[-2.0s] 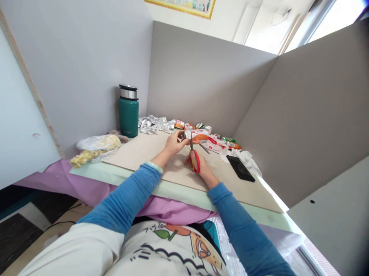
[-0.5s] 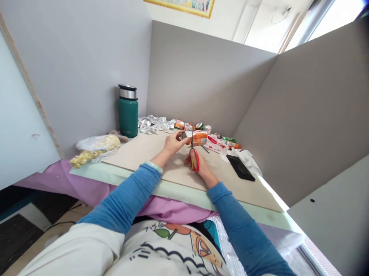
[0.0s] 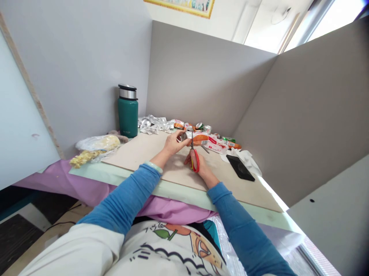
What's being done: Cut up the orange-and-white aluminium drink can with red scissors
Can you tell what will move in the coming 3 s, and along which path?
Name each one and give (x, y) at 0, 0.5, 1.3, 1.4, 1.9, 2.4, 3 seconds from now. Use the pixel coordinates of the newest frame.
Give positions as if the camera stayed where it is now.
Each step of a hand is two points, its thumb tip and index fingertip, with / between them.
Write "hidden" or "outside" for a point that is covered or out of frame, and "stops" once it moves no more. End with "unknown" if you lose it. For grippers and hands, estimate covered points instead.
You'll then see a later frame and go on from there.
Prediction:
right hand: (189, 149)/(187, 161) (189, 148)/(188, 160) (186, 150)/(188, 160) (186, 150)/(188, 160) (185, 150)/(187, 161) (184, 152)/(186, 160) (183, 154)/(186, 160)

